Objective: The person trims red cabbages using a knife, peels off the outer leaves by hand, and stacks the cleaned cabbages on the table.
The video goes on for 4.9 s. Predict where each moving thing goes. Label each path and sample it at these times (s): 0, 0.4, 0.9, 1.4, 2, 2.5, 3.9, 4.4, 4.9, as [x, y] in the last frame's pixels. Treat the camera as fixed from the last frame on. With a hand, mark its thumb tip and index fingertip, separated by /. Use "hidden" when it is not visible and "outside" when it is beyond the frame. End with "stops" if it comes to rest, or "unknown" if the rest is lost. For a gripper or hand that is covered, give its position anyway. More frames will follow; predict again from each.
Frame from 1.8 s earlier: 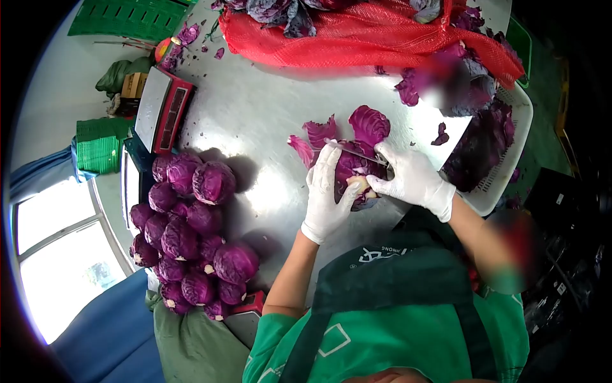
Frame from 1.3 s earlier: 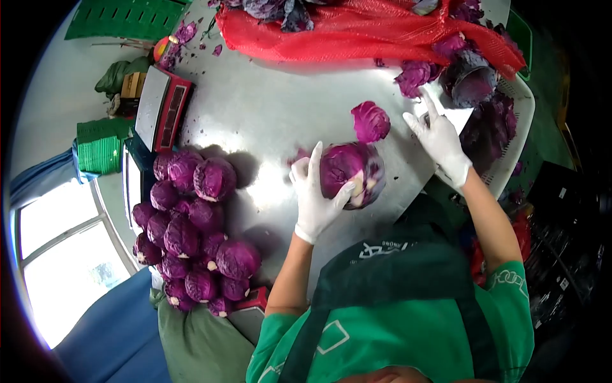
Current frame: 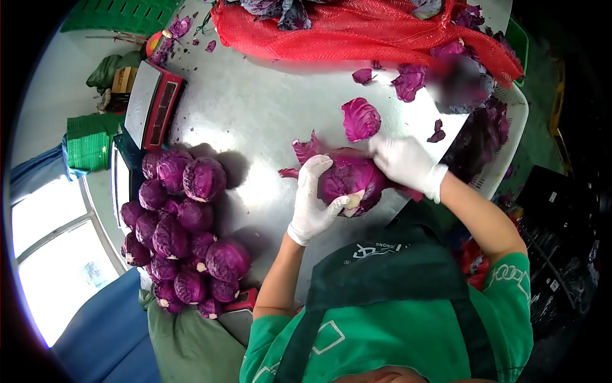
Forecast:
red cabbage: [350, 182] [354, 184] [339, 175] [343, 167] [344, 166] [336, 166] [324, 192] [319, 192] [319, 198]
curved knife: [360, 153] [372, 154] [377, 98] [361, 154] hidden hidden [344, 165] [342, 164] [341, 131]
left hand: [350, 199]/[329, 161] [343, 202]/[346, 159] [324, 188]/[309, 155] [355, 190]/[310, 140] [362, 186]/[313, 144] [360, 191]/[301, 150] [348, 206]/[295, 182] [342, 207]/[289, 180] [338, 218]/[293, 190]
right hand: [372, 153]/[374, 146] [364, 173]/[357, 150] [381, 119]/[390, 107] [377, 173]/[372, 147] [371, 149]/[367, 127] [348, 174]/[355, 134] [341, 180]/[344, 161] [342, 175]/[341, 160] [344, 150]/[350, 145]

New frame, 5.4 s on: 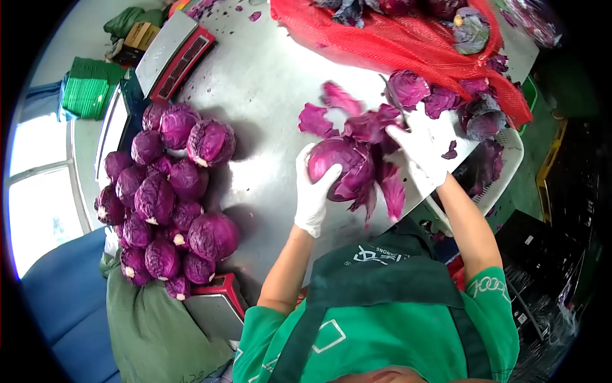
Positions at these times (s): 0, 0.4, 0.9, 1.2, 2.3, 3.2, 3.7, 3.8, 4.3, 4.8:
red cabbage: [340, 169] [361, 153] [362, 161] [365, 171] [342, 187] [316, 193] [274, 199] [263, 199] [224, 194] [224, 194]
curved knife: [397, 103] [387, 160] [389, 140] [384, 147] [366, 170] [347, 146] [301, 167] [304, 160] [422, 139] [515, 141]
left hand: [337, 168]/[313, 147] [371, 144]/[341, 127] [365, 161]/[342, 134] [373, 185]/[344, 143] [370, 215]/[313, 176] [280, 192]/[325, 174] [251, 208]/[278, 184] [244, 209]/[260, 188] [219, 205]/[244, 186] [343, 73]/[334, 62]
right hand: [390, 128]/[395, 125] [379, 173]/[386, 140] [388, 153]/[390, 135] [420, 125]/[424, 123] [356, 169]/[357, 164] [328, 174]/[323, 162] [286, 183]/[288, 174] [291, 176]/[293, 167] [416, 118]/[420, 98] [515, 123]/[514, 115]

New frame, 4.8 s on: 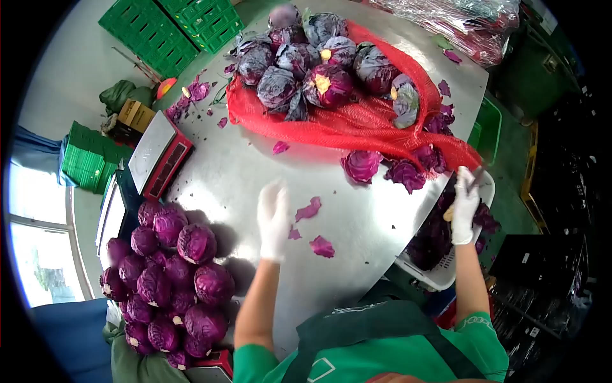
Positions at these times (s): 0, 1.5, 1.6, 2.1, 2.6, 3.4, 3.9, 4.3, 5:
red cabbage: [328, 86] [335, 198] [345, 219] [333, 240] [335, 234] [340, 228] [330, 227] [315, 242] [326, 241]
curved knife: [465, 194] [380, 176] [382, 190] [403, 222] [360, 238] [361, 220] [350, 215] [337, 218] [331, 235]
cabbage stem end slice: hidden hidden hidden hidden hidden hidden [379, 191] [393, 181] [393, 181]
left hand: [283, 192]/[277, 181] [311, 206]/[302, 190] [323, 231]/[319, 219] [341, 254]/[314, 216] [348, 242]/[320, 208] [351, 223]/[325, 196] [329, 216]/[317, 194] [305, 250]/[288, 221] [326, 241]/[308, 212]
right hand: [461, 177]/[460, 168] [366, 189]/[365, 164] [372, 207]/[367, 182] [399, 229]/[398, 214] [369, 255]/[373, 250] [375, 236]/[375, 230] [358, 227]/[355, 215] [346, 235]/[341, 217] [350, 242]/[344, 220]

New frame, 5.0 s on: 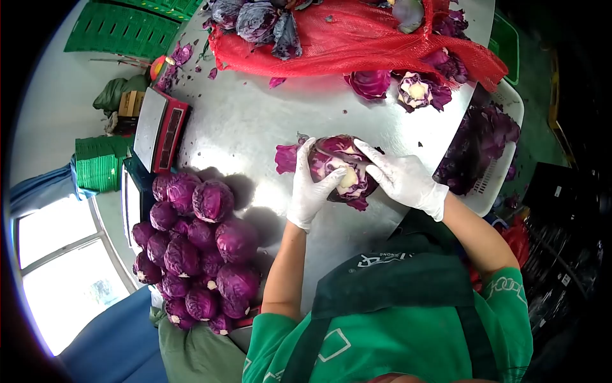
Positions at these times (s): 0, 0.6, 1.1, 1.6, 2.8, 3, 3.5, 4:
red cabbage: [344, 169] [347, 170] [340, 176] [347, 177] [333, 181] [328, 186] [324, 182] [324, 183]
curved knife: [346, 161] [340, 166] [335, 171] [389, 94] [351, 105] [334, 144] [331, 159] [333, 173]
left hand: [342, 169]/[315, 138] [349, 180]/[317, 140] [343, 190]/[311, 155] [353, 193]/[311, 157] [333, 200]/[298, 178] [328, 197]/[305, 165] [325, 178]/[302, 163] [321, 187]/[292, 169]
right hand: [369, 167]/[359, 141] [366, 137]/[356, 127] [359, 182]/[352, 148] [399, 103]/[396, 90] [358, 116]/[357, 101] [340, 150]/[334, 126] [347, 168]/[338, 146] [350, 190]/[347, 157]

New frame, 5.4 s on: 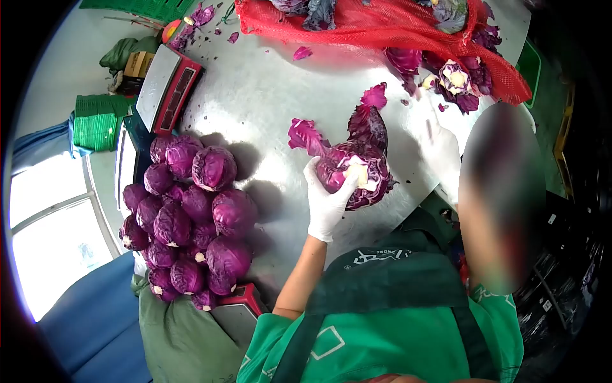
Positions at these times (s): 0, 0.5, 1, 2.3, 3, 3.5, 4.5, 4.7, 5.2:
red cabbage: [355, 175] [354, 168] [358, 167] [364, 169] [372, 154] [384, 149] [364, 148] [356, 150] [372, 141]
curved knife: hidden [354, 153] [360, 100] [355, 130] [395, 131] [404, 128] [388, 115] [391, 107] [398, 135]
left hand: [354, 175]/[321, 158] [357, 167]/[325, 140] [363, 176]/[331, 138] [356, 194]/[336, 138] [388, 168]/[346, 124] [395, 162]/[362, 114] [366, 148]/[333, 111] [363, 161]/[331, 117] [391, 152]/[339, 117]
right hand: [417, 119]/[419, 96] [377, 169]/[364, 134] [369, 137]/[370, 102] [364, 147]/[364, 124] [394, 139]/[400, 141] [403, 134]/[404, 135] [392, 130]/[392, 129] [389, 115]/[388, 111] [415, 147]/[414, 143]

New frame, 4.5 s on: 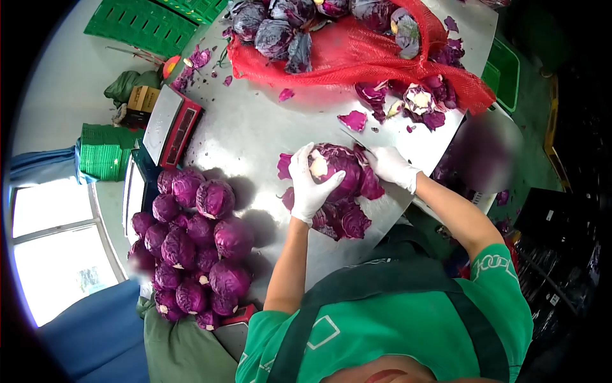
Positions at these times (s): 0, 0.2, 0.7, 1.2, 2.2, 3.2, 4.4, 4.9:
red cabbage: [337, 173] [330, 176] [342, 167] [344, 166] [309, 200] [337, 171] [351, 191] [348, 182]
curved knife: [360, 143] [360, 136] [364, 159] [352, 154] [331, 145] [349, 146] [362, 102] [374, 105]
left hand: [339, 173]/[309, 145] [337, 185]/[308, 150] [360, 175]/[312, 149] [362, 179]/[321, 147] [313, 201]/[281, 197] [356, 192]/[312, 154] [359, 219]/[358, 196] [363, 205]/[344, 175]
right hand: [363, 156]/[365, 155] [358, 143]/[360, 140] [378, 167]/[379, 164] [348, 156]/[351, 133] [334, 169]/[331, 154] [340, 158]/[345, 142] [360, 122]/[366, 104] [354, 187]/[356, 158]

